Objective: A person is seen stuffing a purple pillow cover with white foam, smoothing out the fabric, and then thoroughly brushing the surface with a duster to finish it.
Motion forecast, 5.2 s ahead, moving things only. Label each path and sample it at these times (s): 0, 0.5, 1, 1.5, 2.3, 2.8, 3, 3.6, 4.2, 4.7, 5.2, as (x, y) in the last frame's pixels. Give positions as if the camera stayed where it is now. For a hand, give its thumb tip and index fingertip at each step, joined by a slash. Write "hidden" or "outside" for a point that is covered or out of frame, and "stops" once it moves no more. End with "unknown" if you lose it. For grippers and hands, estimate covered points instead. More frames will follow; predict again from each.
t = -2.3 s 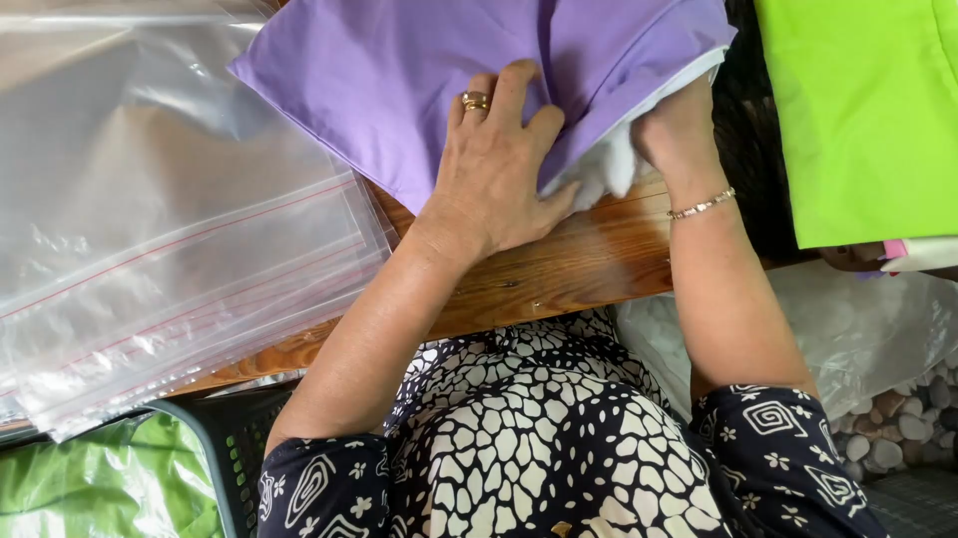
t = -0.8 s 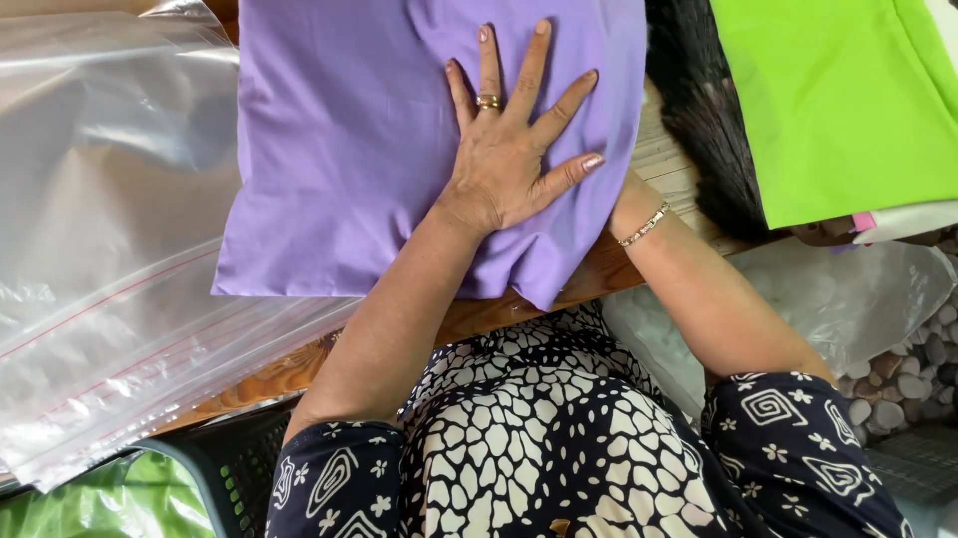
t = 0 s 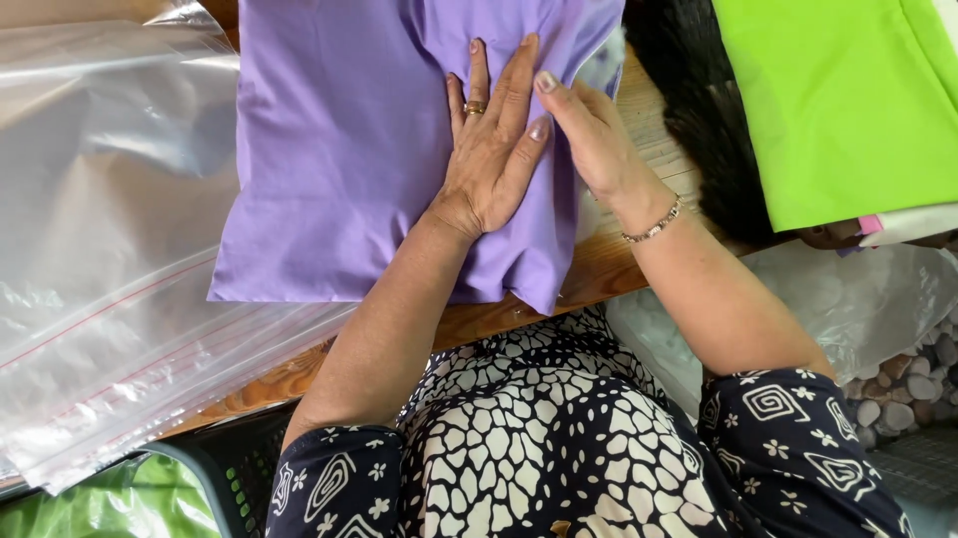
purple pillow cover: (419, 120) (419, 122) (406, 129) (405, 134) (407, 141) (450, 147) (456, 148) (449, 148) (405, 160) (420, 165) (425, 181)
left hand: (545, 120)/(528, 39) (560, 138)/(553, 79) (573, 157)/(556, 80) (567, 150)/(550, 78) (551, 123)/(530, 55) (628, 263)/(631, 182) (603, 237)/(597, 220) (617, 240)/(638, 227) (631, 218)/(608, 217) (613, 236)/(626, 185) (628, 262)/(605, 238)
right hand: (538, 75)/(507, 106) (610, 48)/(615, 49) (543, 52)/(537, 59) (540, 267)/(527, 249) (575, 293)/(577, 290) (629, 244)/(647, 238) (628, 247)/(620, 245) (578, 155)/(596, 158) (654, 215)/(628, 178) (624, 215)/(635, 202) (605, 246)/(630, 248)

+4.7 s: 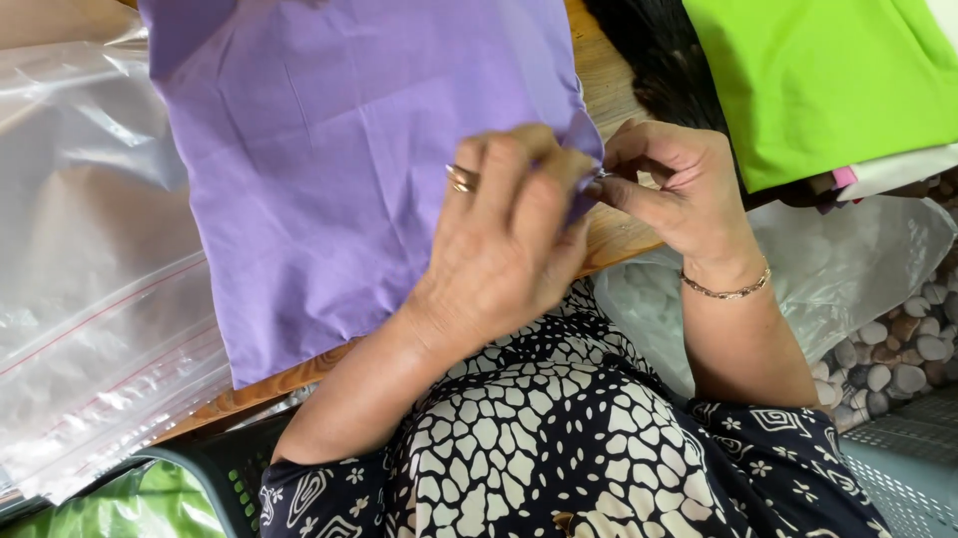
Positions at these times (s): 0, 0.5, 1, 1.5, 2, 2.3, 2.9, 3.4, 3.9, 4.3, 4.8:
purple pillow cover: (374, 149) (379, 164) (387, 159) (390, 158) (389, 164) (389, 165) (390, 170) (425, 165) (418, 180) (405, 171) (419, 173)
left hand: (570, 205)/(572, 150) (587, 230)/(563, 207) (575, 251)/(560, 248) (583, 211)/(530, 207) (595, 154)/(573, 140) (569, 153)/(553, 89) (588, 255)/(571, 256) (606, 326)/(568, 328) (640, 185)/(614, 98) (579, 207)/(567, 124) (588, 182)/(554, 193)
right hand: (587, 185)/(597, 172) (567, 217)/(591, 216) (585, 210)/(591, 217) (549, 263)/(564, 261) (564, 240)/(573, 245) (557, 254)/(570, 258) (590, 236)/(601, 239) (626, 136)/(640, 142) (615, 162)/(612, 156) (611, 132)/(617, 131) (579, 174)/(593, 174)

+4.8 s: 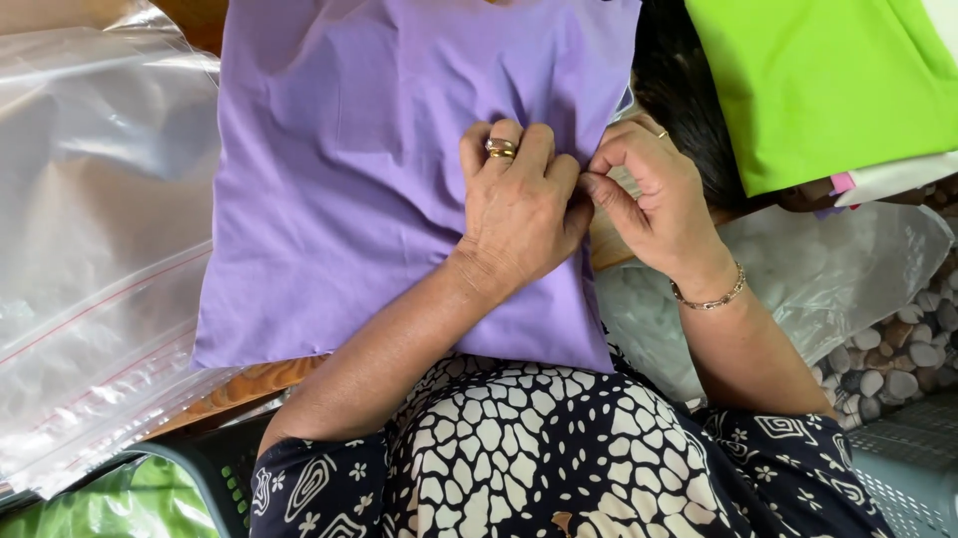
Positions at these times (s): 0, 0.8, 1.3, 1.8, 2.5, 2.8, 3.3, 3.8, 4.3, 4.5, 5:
purple pillow cover: (419, 172) (431, 180) (531, 129) (532, 149) (485, 193) (524, 166) (524, 146) (516, 158) (498, 126) (484, 113) (511, 98)
left hand: (588, 184)/(554, 194) (588, 194)/(575, 208) (442, 112)/(415, 67) (491, 150)/(464, 103) (461, 164)/(442, 117) (482, 155)/(489, 108) (515, 160)/(457, 108) (462, 150)/(447, 121) (427, 123)/(395, 110) (374, 103)/(355, 93) (486, 175)/(497, 178)
right hand: (579, 175)/(593, 176) (605, 108)/(665, 41) (656, 47)/outside (561, 133)/(569, 75) (573, 77)/(572, 10) (548, 132)/(553, 65) (557, 138)/(565, 79) (530, 157)/(538, 116) (587, 27)/outside (521, 193)/(574, 43) (665, 75)/outside

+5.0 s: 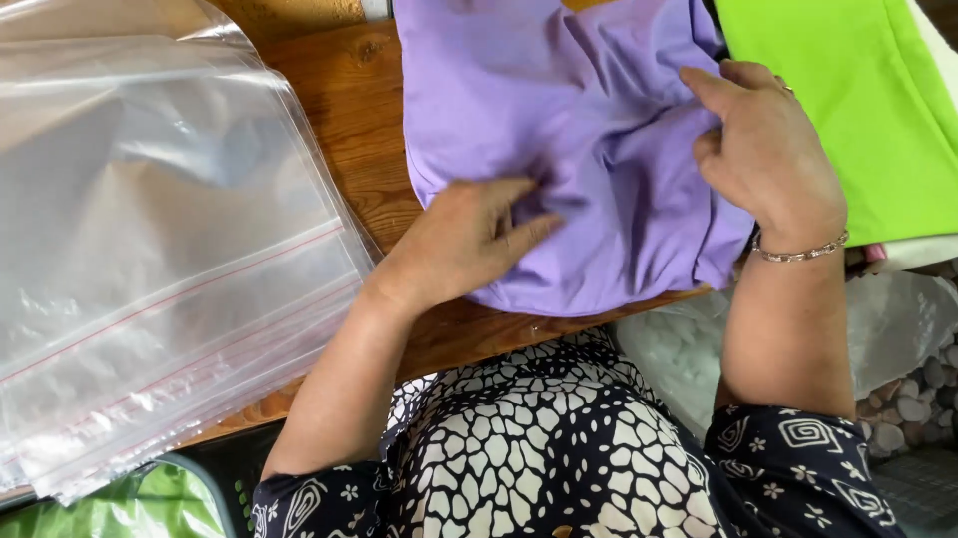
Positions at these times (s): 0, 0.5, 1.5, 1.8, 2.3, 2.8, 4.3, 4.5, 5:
purple pillow cover: (576, 149) (543, 151) (540, 219) (553, 201) (550, 197) (547, 195) (556, 184) stops
left hand: (562, 227)/(564, 226) (524, 222)/(504, 133) (528, 226)/(523, 144) (544, 188)/(518, 118) (545, 186)/(514, 116) (540, 181)/(506, 112) (530, 180)/(502, 119) stops
right hand: (717, 140)/(684, 68) (579, 170)/(574, 177) (464, 195)/(487, 195) (603, 95)/(613, 82) (593, 96)/(604, 90) (593, 84)/(601, 82) (590, 67)/(620, 50) stops

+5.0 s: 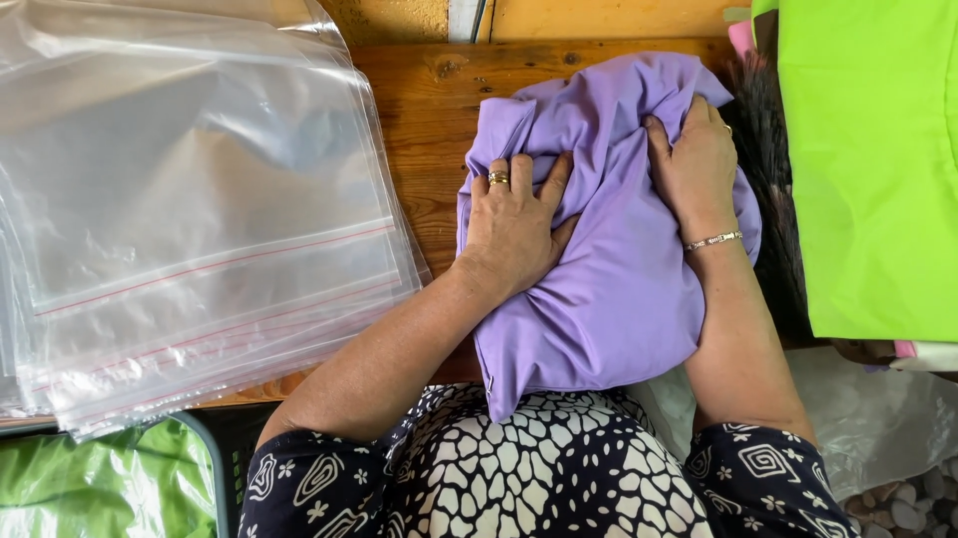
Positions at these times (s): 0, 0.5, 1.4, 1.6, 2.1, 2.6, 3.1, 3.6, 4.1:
purple pillow cover: (602, 224) (600, 224) (602, 237) (575, 276) (616, 209) (631, 207) (610, 215) (585, 253) (588, 257)
left hand: (578, 217)/(563, 155) (578, 219)/(562, 155) (567, 218)/(534, 180) (538, 233)/(521, 168) (564, 212)/(506, 216) (599, 256)/(583, 186) (598, 276)/(550, 283) (581, 232)/(556, 147) (592, 231)/(570, 163)
right hand: (651, 119)/(681, 113) (650, 118)/(680, 114) (619, 132)/(645, 87) (519, 239)/(532, 212) (675, 12)/(710, 51) (635, 226)/(678, 165) (646, 191)/(647, 160) (541, 132)/(571, 124) (574, 143)/(580, 130)

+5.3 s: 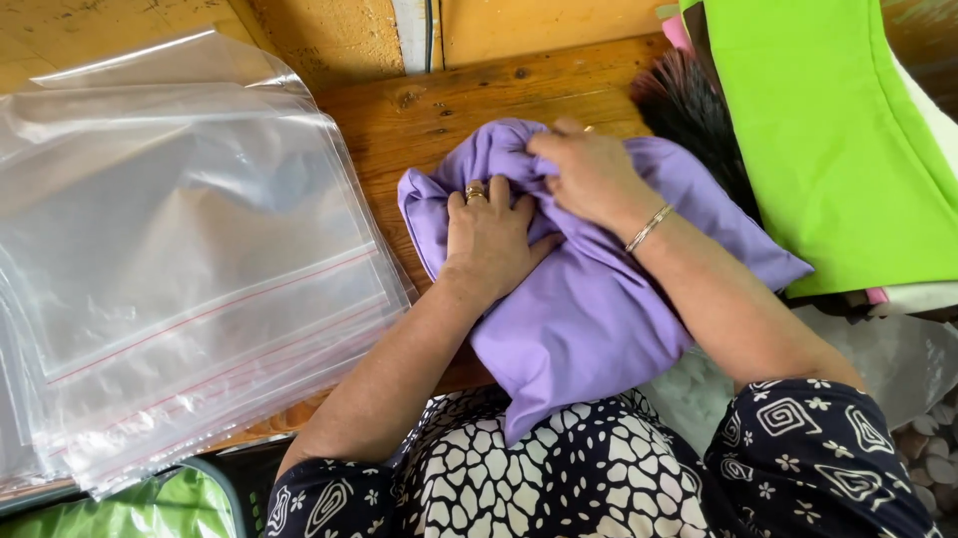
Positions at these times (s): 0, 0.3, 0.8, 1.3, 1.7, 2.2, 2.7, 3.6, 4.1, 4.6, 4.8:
purple pillow cover: (576, 262) (539, 230) (490, 224) (496, 226) (513, 220) (529, 210) (578, 172) (553, 189) (566, 175) (545, 161) (554, 188)
left hand: (561, 236)/(525, 208) (499, 202)/(451, 206) (566, 236)/(545, 191) (573, 244)/(554, 206) (578, 234)/(558, 185) (550, 196)/(514, 143) (512, 182)/(499, 174) (574, 295)/(565, 231) (538, 284)/(512, 230) (513, 284)/(495, 270) (486, 255)/(459, 235)
right hand: (554, 178)/(539, 162) (667, 131)/(711, 101) (509, 272)/(524, 259) (515, 240)/(502, 201) (585, 145)/(578, 94) (661, 116)/(708, 61) (685, 168)/(680, 157) (628, 261)/(629, 231) (718, 256)/(697, 216) (635, 266)/(643, 259) (699, 268)/(690, 224)

